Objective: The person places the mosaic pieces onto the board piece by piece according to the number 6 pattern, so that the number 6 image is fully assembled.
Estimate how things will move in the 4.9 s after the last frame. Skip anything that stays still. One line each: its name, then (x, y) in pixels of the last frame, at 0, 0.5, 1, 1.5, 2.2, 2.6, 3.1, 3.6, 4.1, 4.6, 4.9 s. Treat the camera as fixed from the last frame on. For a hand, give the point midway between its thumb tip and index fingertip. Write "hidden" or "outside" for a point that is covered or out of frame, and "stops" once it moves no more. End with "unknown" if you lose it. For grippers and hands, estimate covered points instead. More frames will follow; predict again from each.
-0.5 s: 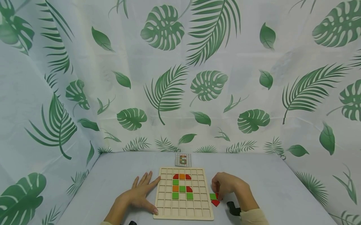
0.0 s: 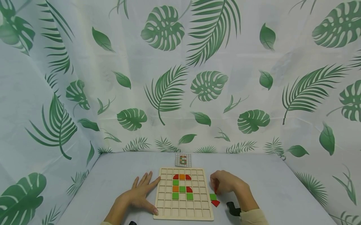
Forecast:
red quarter-circle mosaic piece: (215, 189) (203, 177) (191, 177) (180, 187) (175, 202) stops
right hand: (222, 190) (208, 179) (197, 178) (186, 187) (180, 200) (180, 202) (177, 200) (176, 200) (178, 201) (179, 203) (181, 204)

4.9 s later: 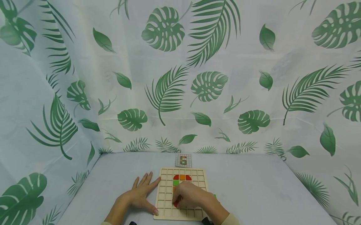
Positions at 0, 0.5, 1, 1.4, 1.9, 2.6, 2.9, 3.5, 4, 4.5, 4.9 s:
green square mosaic piece: (215, 196) (215, 196) (215, 196) (215, 196) (215, 196) (212, 197) (211, 197) (211, 194) (206, 183) (198, 183) (191, 188)
right hand: (181, 205) (184, 195) (201, 181) (209, 179) (214, 187) (219, 195) (219, 196) (219, 192) (211, 184) (201, 182) (196, 187)

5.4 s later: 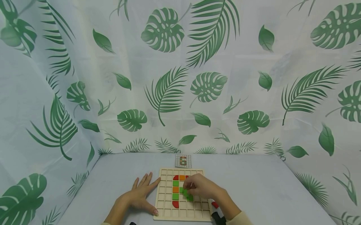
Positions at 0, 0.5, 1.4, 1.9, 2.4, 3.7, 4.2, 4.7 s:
green square mosaic piece: (186, 193) (183, 198) (183, 204) stops
right hand: (191, 191) (188, 195) (187, 202) (188, 204) (188, 205) (205, 188) (214, 195) (221, 202)

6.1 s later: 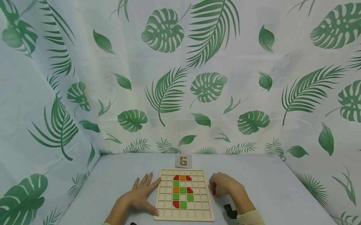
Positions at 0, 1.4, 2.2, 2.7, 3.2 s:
red quarter-circle mosaic piece: (214, 191) (198, 184) (191, 198) (191, 204) (191, 204)
right hand: (221, 192) (202, 185) (195, 198) (197, 204) (197, 204)

